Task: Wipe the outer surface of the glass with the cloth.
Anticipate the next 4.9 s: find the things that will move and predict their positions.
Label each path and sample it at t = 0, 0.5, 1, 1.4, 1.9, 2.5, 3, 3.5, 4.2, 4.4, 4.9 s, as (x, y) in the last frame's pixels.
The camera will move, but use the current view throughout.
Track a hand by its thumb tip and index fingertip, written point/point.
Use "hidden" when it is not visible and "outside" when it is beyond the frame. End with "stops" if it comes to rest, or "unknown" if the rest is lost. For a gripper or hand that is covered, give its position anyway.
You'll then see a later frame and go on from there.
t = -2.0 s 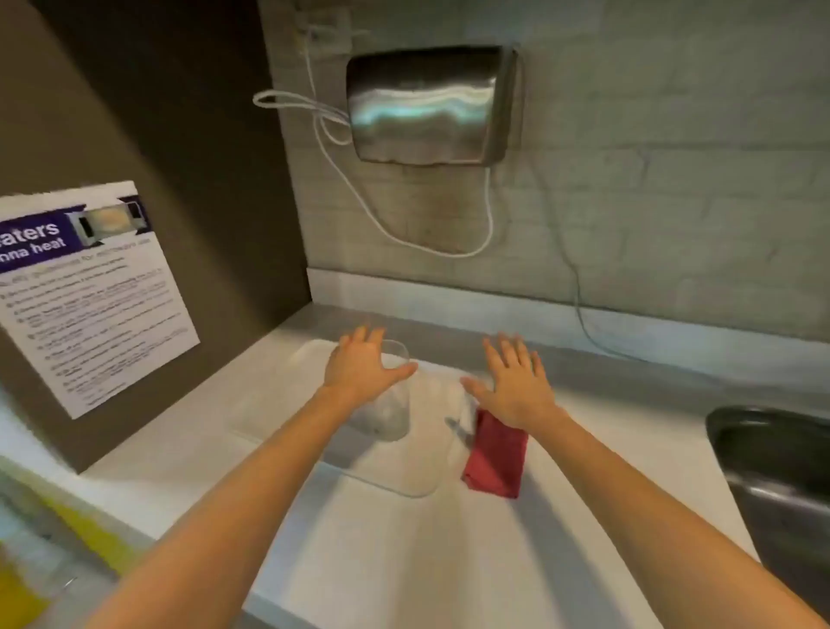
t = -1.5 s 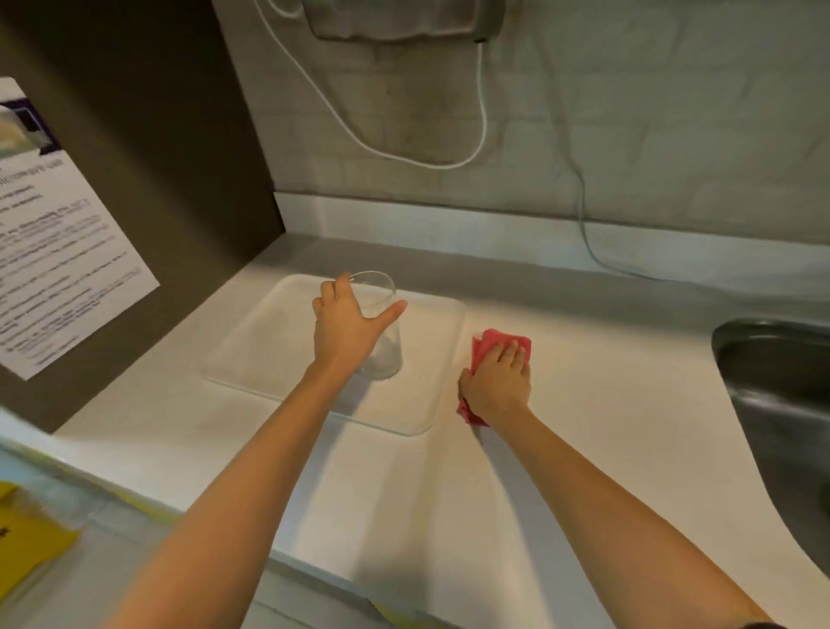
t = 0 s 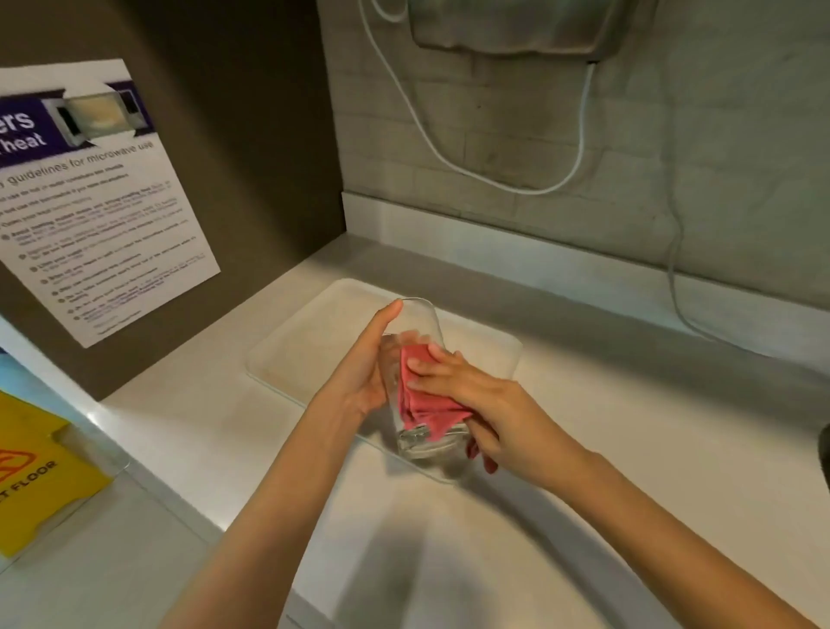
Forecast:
clear drinking glass: (420, 379) (428, 363) (416, 364) (439, 379) (436, 377) (428, 350) (448, 326) (410, 328) (405, 340) (420, 349) (416, 344)
red cloth: (433, 396) (446, 404) (440, 412) (441, 346) (440, 344) (462, 474) (470, 436) (446, 392) (423, 394) (451, 348) (458, 365)
left hand: (410, 303)/(439, 339) (415, 293)/(431, 317) (401, 292)/(422, 316) (426, 301)/(456, 317) (416, 298)/(456, 317) (384, 277)/(421, 286) (449, 320)/(397, 303) (385, 315)/(412, 319) (382, 327)/(421, 335) (396, 334)/(431, 337) (391, 331)/(438, 333)
right hand: (448, 402)/(412, 375) (458, 416)/(421, 401) (456, 424)/(420, 396) (460, 365)/(427, 315) (451, 365)/(427, 314) (478, 377)/(424, 388) (478, 367)/(463, 354) (453, 401)/(451, 342) (431, 413)/(402, 375) (457, 335)/(433, 288) (459, 342)/(447, 290)

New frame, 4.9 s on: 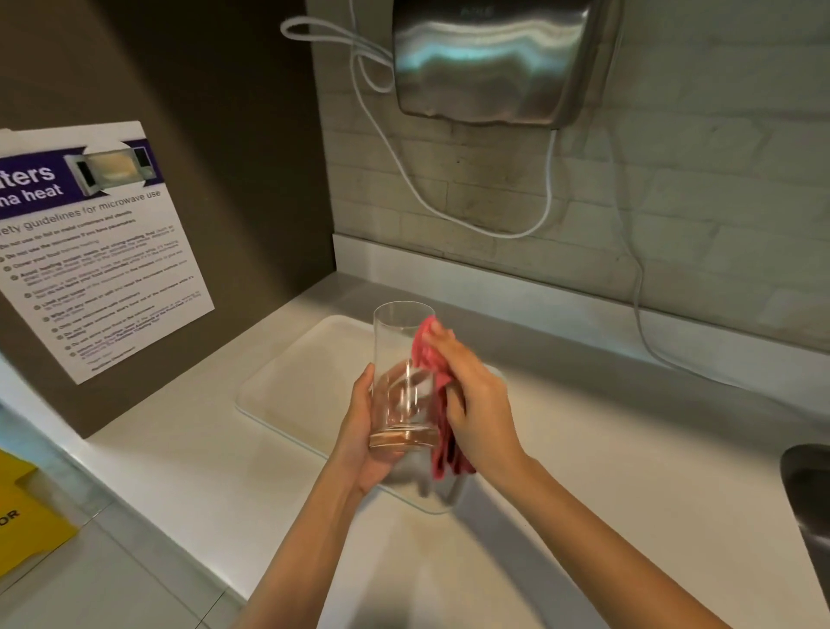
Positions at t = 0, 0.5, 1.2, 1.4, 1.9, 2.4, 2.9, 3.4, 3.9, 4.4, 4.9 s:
clear drinking glass: (403, 376) (397, 381) (398, 370) (392, 374) (393, 370) (403, 373) (422, 367) (379, 368) (417, 380) (418, 384) (412, 379)
red cloth: (441, 393) (432, 384) (401, 337) (415, 410) (405, 400) (436, 473) (442, 468) (411, 431) (416, 324) (422, 342) (448, 407)
left hand: (380, 363)/(424, 365) (374, 367)/(421, 371) (373, 354)/(416, 359) (367, 358)/(416, 365) (366, 355)/(417, 361) (410, 371)/(414, 351) (439, 380)/(398, 343) (349, 349)/(389, 356) (391, 355)/(417, 351) (389, 354)/(417, 352) (385, 358)/(413, 355)
right hand: (442, 373)/(431, 325) (426, 363)/(413, 320) (416, 364)/(388, 320) (422, 417)/(397, 376) (413, 422)/(387, 382) (448, 411)/(431, 397) (440, 410)/(440, 393) (415, 454)/(405, 401) (433, 345)/(408, 296) (445, 364)/(410, 320) (450, 393)/(431, 340)

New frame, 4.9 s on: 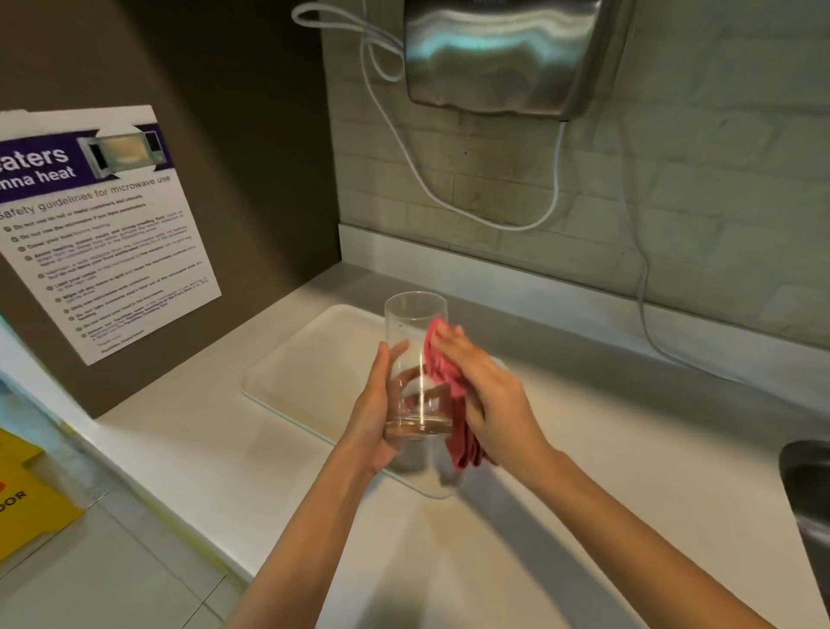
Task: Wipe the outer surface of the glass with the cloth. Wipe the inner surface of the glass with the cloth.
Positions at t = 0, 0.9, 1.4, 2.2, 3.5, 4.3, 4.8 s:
clear drinking glass: (418, 366) (411, 355) (424, 350) (397, 358) (410, 365) (401, 361) (417, 361)
red cloth: (453, 393) (423, 483) (460, 439) (410, 367) (435, 355) (460, 411) (466, 409)
left hand: (391, 344)/(418, 342) (401, 338)/(427, 333) (464, 341)/(410, 309) (371, 310)/(439, 337) (393, 340)/(437, 341) (388, 323)/(421, 348) (435, 343)/(409, 328)
right hand: (455, 379)/(437, 327) (439, 417)/(419, 402) (469, 384)/(452, 368) (423, 379)/(386, 344) (444, 375)/(430, 322) (475, 390)/(466, 339) (462, 358)/(455, 340)

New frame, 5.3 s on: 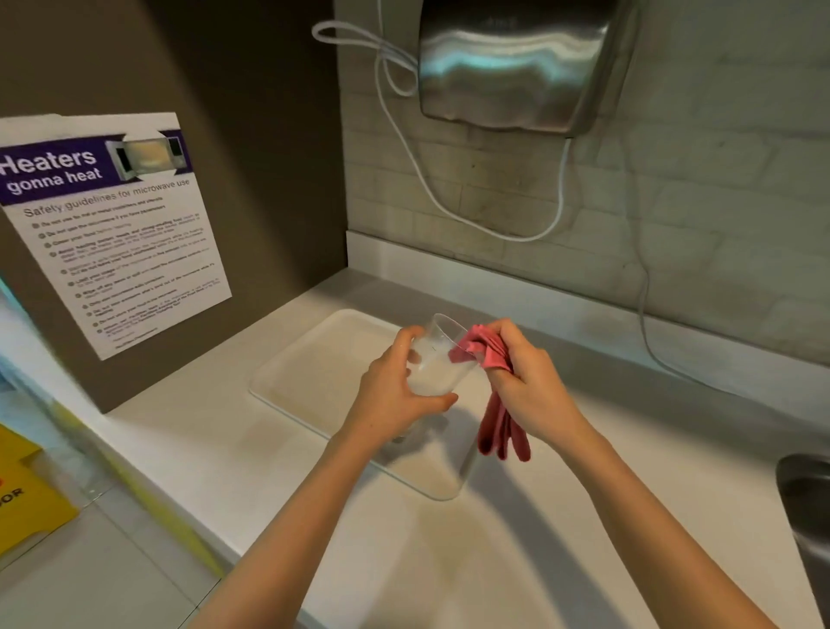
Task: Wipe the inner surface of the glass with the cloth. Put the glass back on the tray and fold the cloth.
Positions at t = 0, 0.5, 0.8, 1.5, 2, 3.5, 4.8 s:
clear drinking glass: (431, 368) (418, 367) (412, 352) (395, 342) (398, 359) (410, 368) (420, 373)
red cloth: (495, 386) (465, 415) (429, 454) (445, 396) (410, 386) (475, 399) (507, 408)
left hand: (462, 395)/(426, 330) (439, 350)/(418, 329) (428, 331)/(417, 318) (384, 309)/(394, 324) (386, 327)/(416, 349) (419, 351)/(423, 348) (457, 391)/(392, 342)
right hand: (480, 349)/(470, 344) (464, 371)/(453, 355) (456, 371)/(421, 376) (441, 400)/(430, 354) (410, 400)/(385, 373) (479, 347)/(470, 340) (509, 361)/(499, 345)

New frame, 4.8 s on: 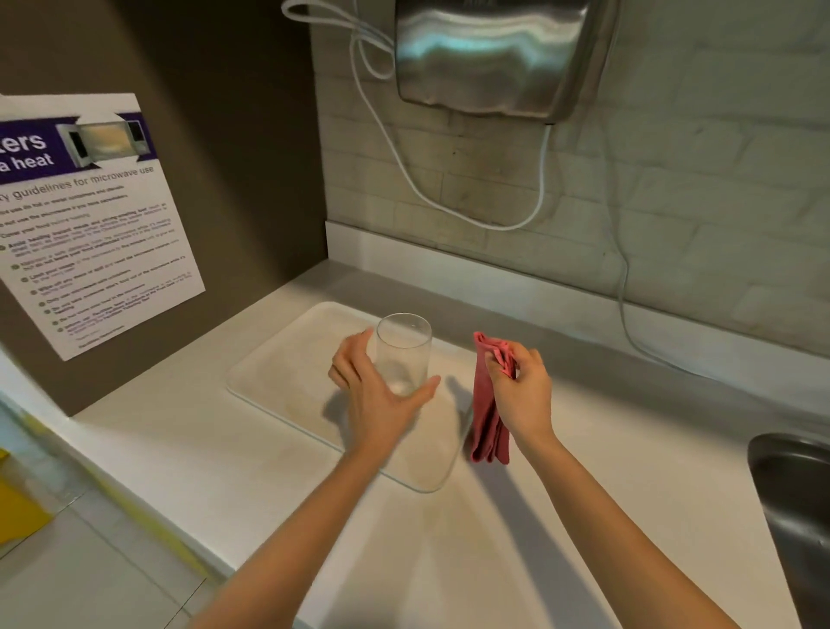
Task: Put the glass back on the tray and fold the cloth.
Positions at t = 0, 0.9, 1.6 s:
red cloth: (490, 398) (481, 419) (520, 447)
left hand: (441, 383)/(373, 334) (489, 392)/(472, 383) (502, 484)/(490, 458)
right hand: (492, 351)/(482, 335) (475, 384)/(482, 369) (525, 398)/(525, 375)

